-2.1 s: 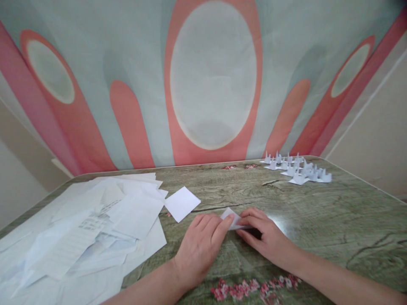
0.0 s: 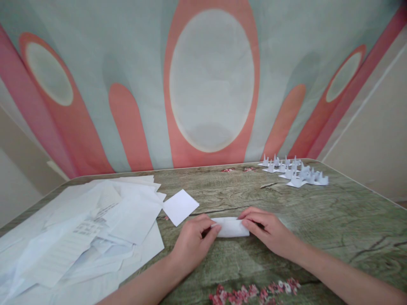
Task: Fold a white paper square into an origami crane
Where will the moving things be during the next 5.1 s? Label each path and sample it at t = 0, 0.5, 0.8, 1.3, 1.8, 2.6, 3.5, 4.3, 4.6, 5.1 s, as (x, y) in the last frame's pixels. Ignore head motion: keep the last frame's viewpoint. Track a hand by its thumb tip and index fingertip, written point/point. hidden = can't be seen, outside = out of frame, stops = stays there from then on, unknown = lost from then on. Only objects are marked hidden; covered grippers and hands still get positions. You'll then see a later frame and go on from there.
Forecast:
folded white origami paper: (230, 227) (230, 225) (228, 226) (229, 226) (228, 224) (230, 230) (224, 234) (226, 227) (226, 230) (226, 231)
left hand: (218, 226)/(218, 238) (231, 248)/(235, 228) (249, 290)/(239, 234) unknown
right hand: (245, 223)/(243, 232) (240, 218)/(243, 226) (240, 216)/(244, 226) (241, 217)/(243, 225) (234, 218)/(228, 220) (234, 222)/(226, 222) (233, 230)/(231, 228) (235, 219)/(237, 225) (235, 219)/(239, 227) (235, 222)/(240, 229)

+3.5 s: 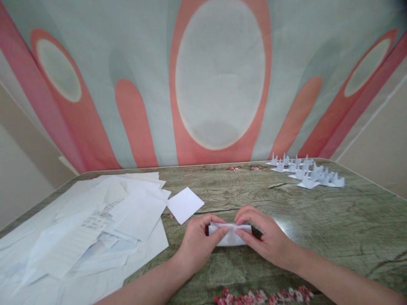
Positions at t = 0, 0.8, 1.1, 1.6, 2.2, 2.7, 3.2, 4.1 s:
folded white origami paper: (230, 235) (232, 228) (233, 231) (233, 232) (232, 232) (235, 239) (240, 227) (242, 228)
left hand: (229, 228)/(226, 229) (231, 237)/(229, 217) (228, 232)/(229, 221) (226, 227)/(228, 223) (226, 228)/(225, 222) (228, 232)/(230, 227) (247, 266)/(249, 237) (242, 259)/(247, 237)
right hand: (240, 231)/(238, 229) (242, 220)/(244, 226) (242, 220)/(246, 229) (242, 223)/(248, 230) (242, 222)/(245, 225) (238, 230)/(238, 239) (241, 218)/(243, 224) (242, 216)/(243, 225)

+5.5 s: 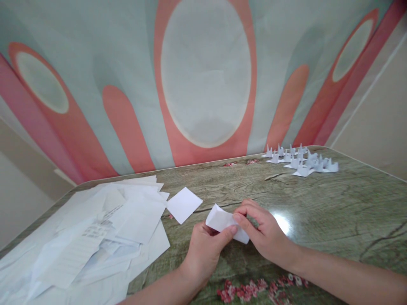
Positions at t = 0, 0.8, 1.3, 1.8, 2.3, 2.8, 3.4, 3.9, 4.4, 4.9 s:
folded white origami paper: (228, 224) (231, 223) (231, 224) (231, 222) (233, 222) (229, 223) (230, 223) (230, 215) (230, 213) (230, 221)
left hand: (239, 228)/(237, 224) (231, 222)/(236, 222) (230, 221)/(229, 228) (223, 215)/(229, 228) (221, 215)/(228, 216) (233, 223)/(241, 227) (240, 226)/(242, 239) (244, 235)/(248, 250) (242, 237)/(247, 252) (228, 219)/(234, 238)
right hand: (237, 216)/(236, 225) (236, 215)/(237, 225) (236, 214)/(237, 224) (236, 213)/(236, 222) (237, 212)/(238, 222) (235, 215)/(236, 224) (237, 213)/(236, 222) (238, 208)/(237, 217) (238, 208)/(236, 215) (235, 212)/(234, 220)

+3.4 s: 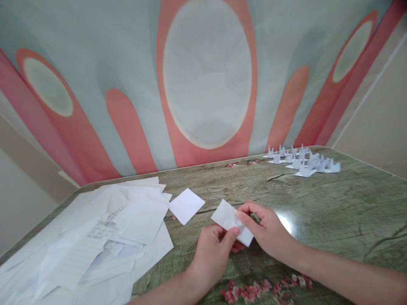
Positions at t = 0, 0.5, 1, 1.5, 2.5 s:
folded white origami paper: (233, 223) (233, 215) (233, 214) (233, 221) (233, 225)
left hand: (243, 226)/(245, 240) (247, 235)/(252, 251) (246, 237)/(250, 253) (231, 219)/(237, 238) (215, 207)/(223, 214)

